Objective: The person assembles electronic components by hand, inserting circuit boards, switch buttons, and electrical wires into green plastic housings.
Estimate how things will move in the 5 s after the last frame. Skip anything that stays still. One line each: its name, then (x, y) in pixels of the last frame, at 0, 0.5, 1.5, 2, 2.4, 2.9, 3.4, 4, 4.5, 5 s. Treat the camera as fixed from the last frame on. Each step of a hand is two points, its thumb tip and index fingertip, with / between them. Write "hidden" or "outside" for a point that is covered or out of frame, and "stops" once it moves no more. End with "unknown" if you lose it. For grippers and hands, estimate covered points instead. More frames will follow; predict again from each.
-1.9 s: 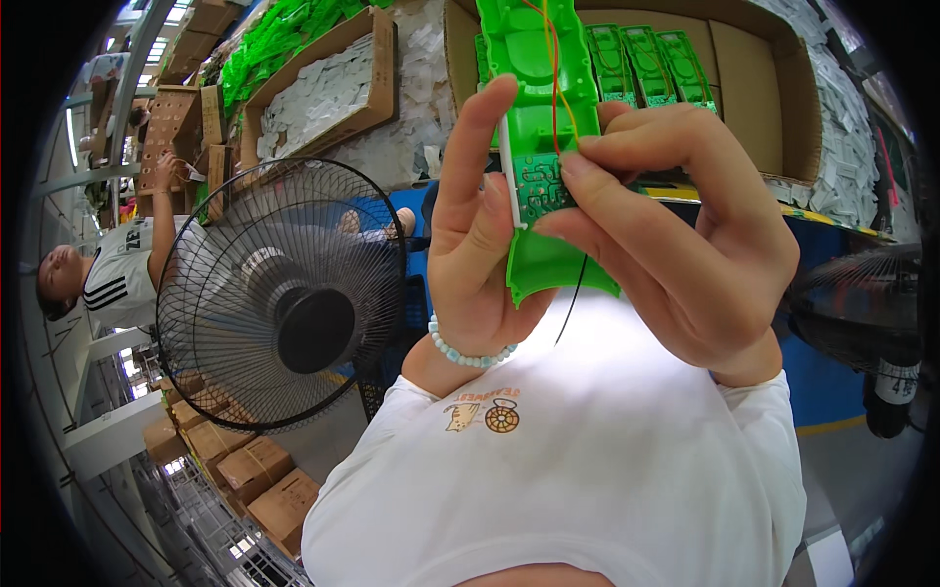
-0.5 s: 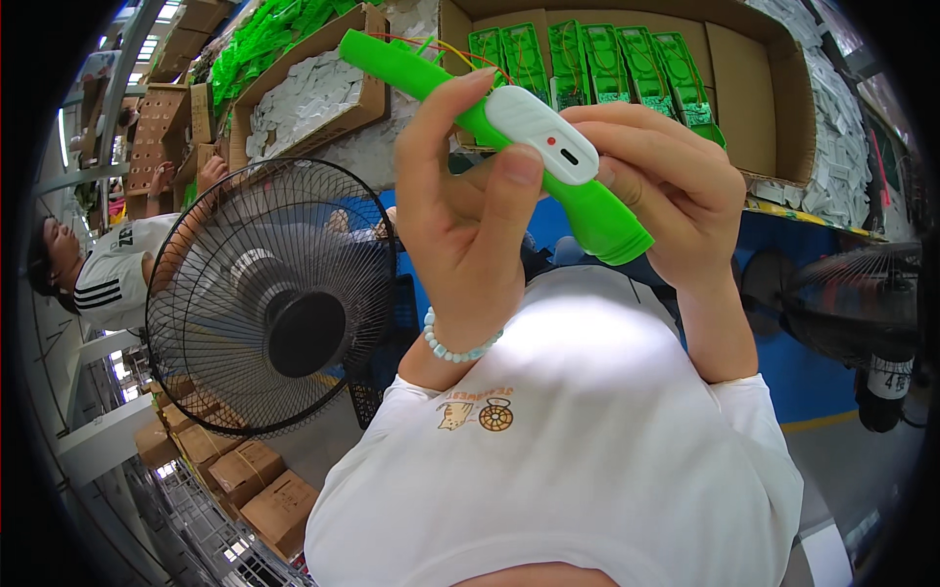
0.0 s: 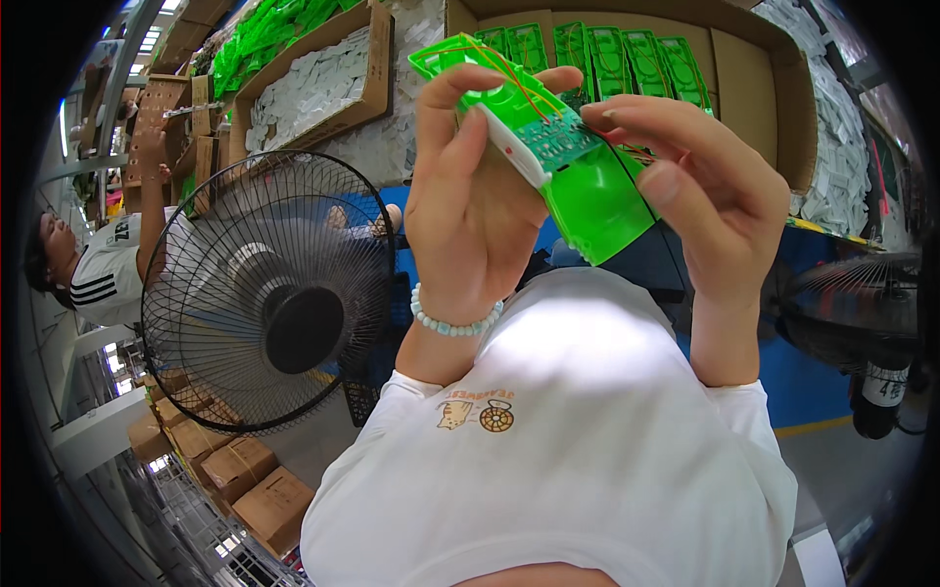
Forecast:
green plastic housing with white side panel: (536, 144) (517, 143) (546, 158) (559, 163) (548, 155) (551, 161) (521, 154) (517, 144) (534, 140) (579, 150)
circuit board with wires and white battery: (555, 141) (524, 184) (539, 212) (546, 222) (541, 213) (543, 217) (510, 195) (516, 174) (530, 176) (559, 186)
left hand: (460, 105)/(488, 72) (448, 93)/(494, 45) (493, 113)/(525, 54) (504, 114)/(524, 66) (490, 112)/(517, 58) (497, 133)/(525, 68) (454, 149)/(486, 91) (469, 125)/(490, 80) (475, 132)/(499, 84) (531, 129)/(552, 83)
right hand: (629, 189)/(612, 131) (615, 181)/(610, 131) (561, 238)/(551, 125) (568, 245)/(546, 137) (570, 234)/(535, 145) (583, 245)/(522, 141) (543, 213)/(504, 124) (557, 182)/(522, 120) (582, 184)/(531, 122) (591, 193)/(541, 132)

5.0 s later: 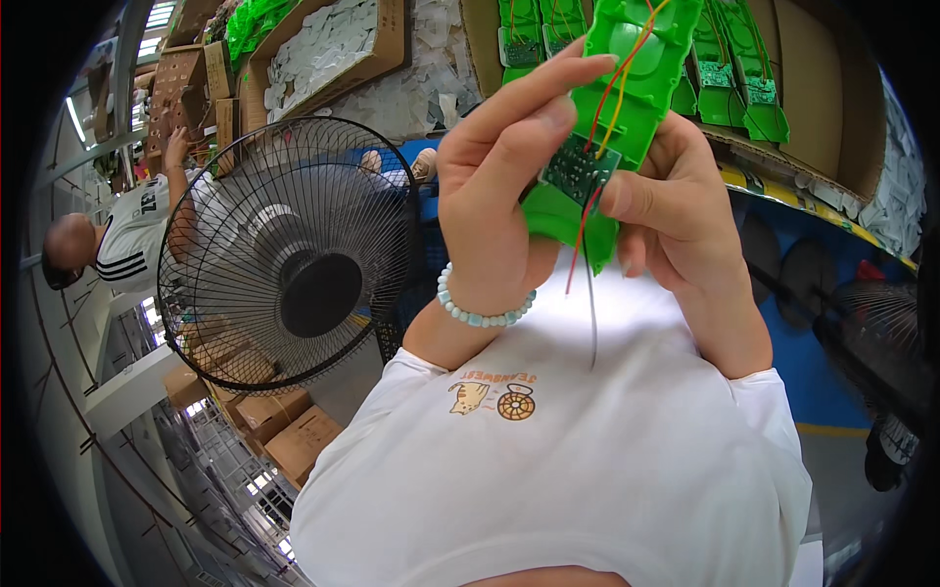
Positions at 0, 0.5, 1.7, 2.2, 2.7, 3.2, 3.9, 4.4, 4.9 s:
green plastic housing with white side panel: (607, 125) (588, 121) (584, 108) (542, 93) (559, 98) (565, 114) (579, 101) (588, 95) (578, 93)
circuit board with wires and white battery: (579, 169) (570, 161) (579, 150) (554, 130) (552, 130) (545, 133) (583, 132) (592, 131) (573, 138)
left hand: (542, 97)/(572, 36) (519, 95)/(554, 43) (508, 103)/(528, 25) (479, 122)/(494, 38) (478, 97)/(529, 50) (476, 98)/(533, 57) (480, 100)/(527, 44) (502, 92)/(525, 27) (500, 106)/(516, 34)
right hand: (617, 183)/(560, 97) (598, 183)/(553, 97) (641, 167)/(558, 87) (589, 166)/(573, 99) (574, 159)/(569, 111) (597, 164)/(606, 121) (605, 176)/(613, 125) (609, 155)/(602, 106) (643, 176)/(648, 127)

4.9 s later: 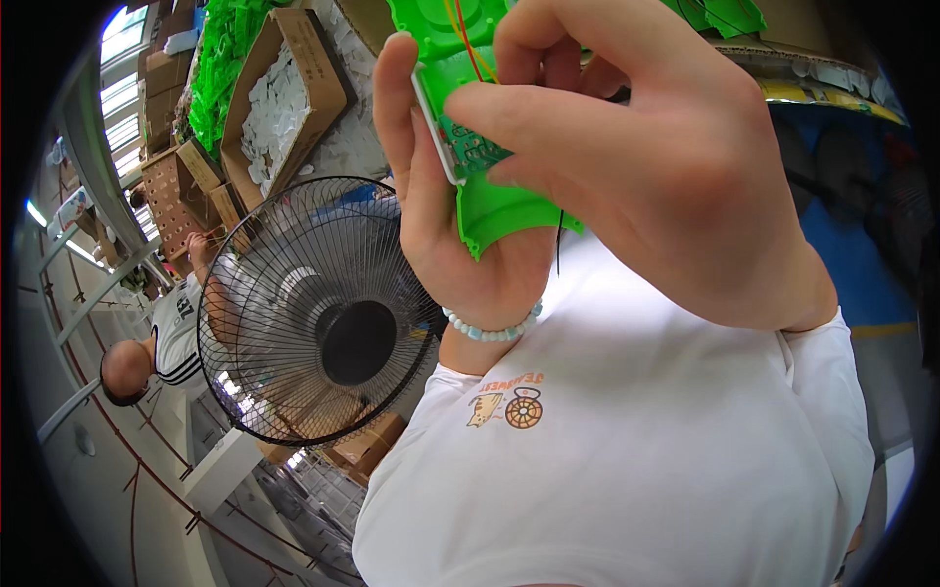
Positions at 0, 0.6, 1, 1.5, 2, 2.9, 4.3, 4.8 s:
green plastic housing with white side panel: (477, 81) (486, 76) (492, 76) (491, 74) (512, 81) (535, 72) (332, 192) (356, 168)
circuit board with wires and white battery: (482, 142) (492, 140) (507, 149) (509, 148) (524, 158) (548, 160) (364, 278) (396, 214)
left hand: (399, 141)/(377, 57) (395, 145)/(378, 54) (389, 168)/(378, 55) (408, 195)/(364, 43) (434, 186)/(370, 46) (474, 185)/(411, 58) (368, 282)/(309, 206) (370, 249)/(312, 174)
right hand: (590, 145)/(563, 86) (550, 143)/(518, 78) (541, 157)/(498, 88) (520, 176)/(472, 102) (587, 200)/(552, 123) (573, 216)/(537, 123) (410, 288)/(335, 275) (437, 230)/(365, 207)

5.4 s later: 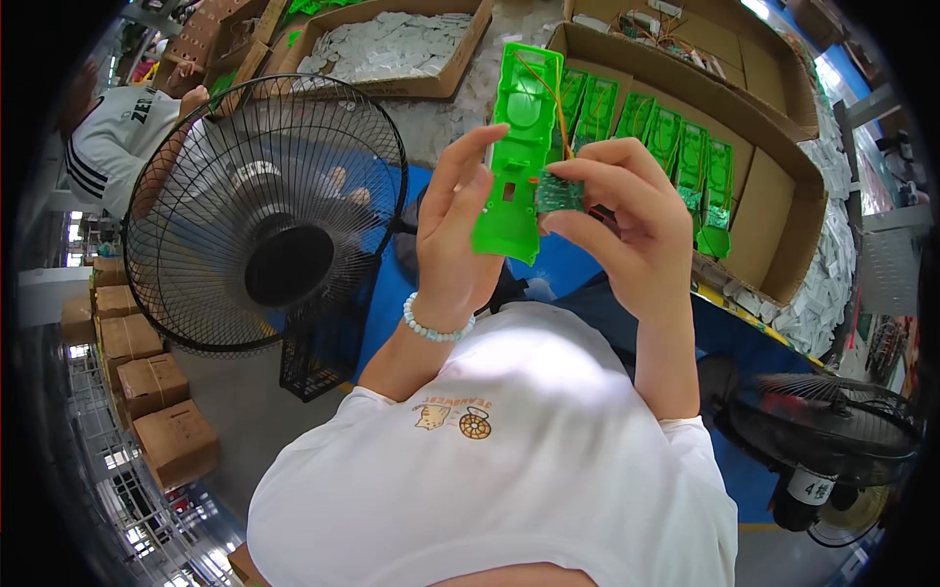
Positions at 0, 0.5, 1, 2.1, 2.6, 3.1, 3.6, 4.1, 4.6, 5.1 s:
green plastic housing with white side panel: (519, 151) (518, 160) (527, 187) (555, 204) (551, 190) (539, 192) (550, 203) (543, 204) (543, 209) (562, 201)
circuit board with wires and white battery: (558, 192) (610, 165) (612, 154) (618, 193) (625, 156) (607, 181) (575, 231) (569, 234) (570, 238) (588, 217)
left hand: (476, 163)/(495, 122) (504, 205)/(504, 168) (497, 217)/(510, 159) (519, 229)/(543, 177) (533, 230)/(528, 171) (497, 229)/(519, 166) (498, 231)/(541, 177) (496, 228)/(528, 175) (494, 236)/(527, 178) (517, 221)/(545, 176)
right hand: (556, 225)/(559, 179) (628, 182)/(623, 130) (595, 176)/(602, 119) (613, 186)/(623, 158) (647, 172)/(660, 148) (623, 152)/(608, 122) (613, 131)/(601, 93) (579, 177)/(566, 151) (575, 168)/(569, 137) (598, 161)/(597, 100)

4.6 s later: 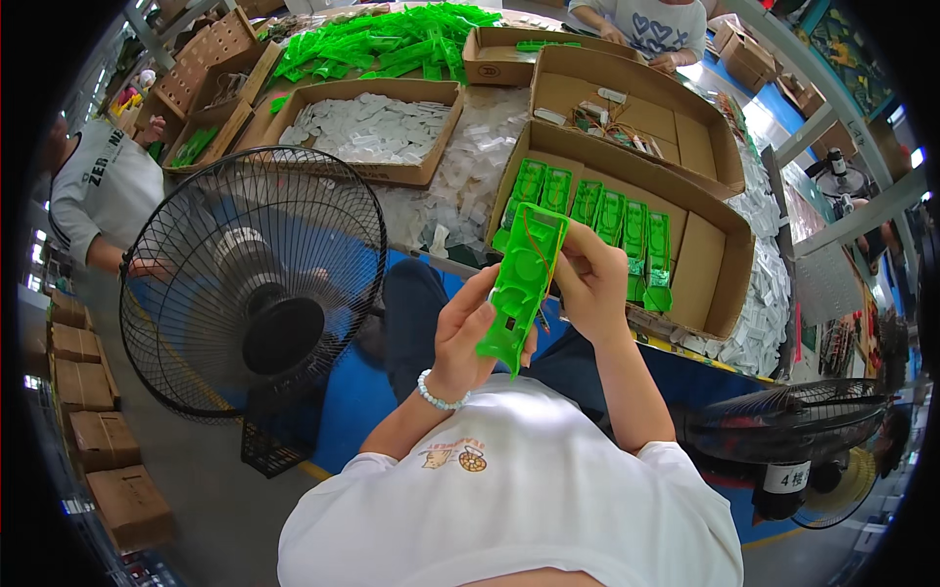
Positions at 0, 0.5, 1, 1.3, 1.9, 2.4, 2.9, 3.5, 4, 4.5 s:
green plastic housing with white side panel: (523, 283) (536, 276) (524, 254) (491, 243) (471, 289) (489, 291) (499, 288) (516, 299) (514, 304) (508, 307)
circuit board with wires and white battery: (545, 305) (558, 287) (540, 237) (554, 192) hidden hidden hidden hidden hidden hidden
left hand: (486, 306)/(509, 259) (502, 294)/(520, 256) (514, 278)/(512, 240) (480, 255)/(482, 228) (465, 305)/(462, 279) (477, 303)/(482, 278) (485, 294)/(495, 269) (501, 305)/(509, 282) (502, 311)/(509, 286) (496, 315)/(501, 288)
right hand: (546, 248)/(542, 224) (564, 241)/(563, 192) (534, 211)/(532, 189) (575, 129)/(575, 107) outside outside (626, 119)/(626, 120) (636, 143)/(644, 141) (682, 126)/(687, 118) (658, 89)/(654, 85)

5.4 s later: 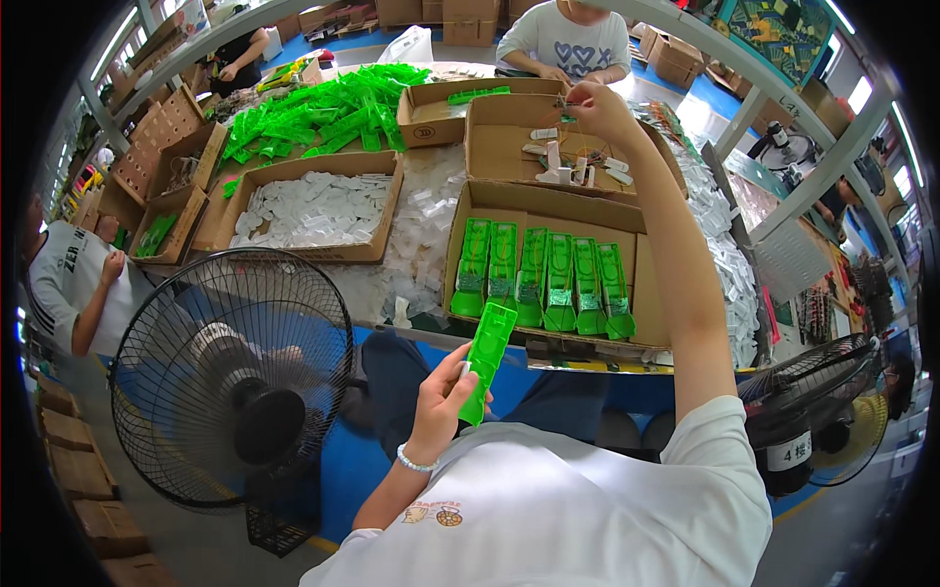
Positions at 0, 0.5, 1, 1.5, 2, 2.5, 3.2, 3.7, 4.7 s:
green plastic housing with white side panel: (485, 361) (477, 365) (478, 366) (472, 366) (452, 348) (445, 264) (416, 312) (433, 320) (460, 302)
second circuit board with wires and white battery: (568, 117) (569, 133) (561, 130) (562, 93) (553, 86) (514, 302) (478, 335) (509, 320) (532, 333)
left hand: (473, 375)/(474, 344) (468, 379)/(469, 348) (469, 380)/(470, 350) (463, 380)/(462, 350) (457, 372)/(434, 322) (477, 315)/(476, 277) (459, 337)/(459, 321) (433, 332)/(424, 281) (457, 310)/(434, 259)
right hand: (566, 108)/(565, 98) (572, 128)/(568, 119) (565, 133)/(554, 122) (564, 99)/(559, 89) (558, 88)/(553, 71) (522, 311)/(525, 277) (496, 337)/(493, 321) (530, 316)/(523, 311) (548, 321)/(536, 317)

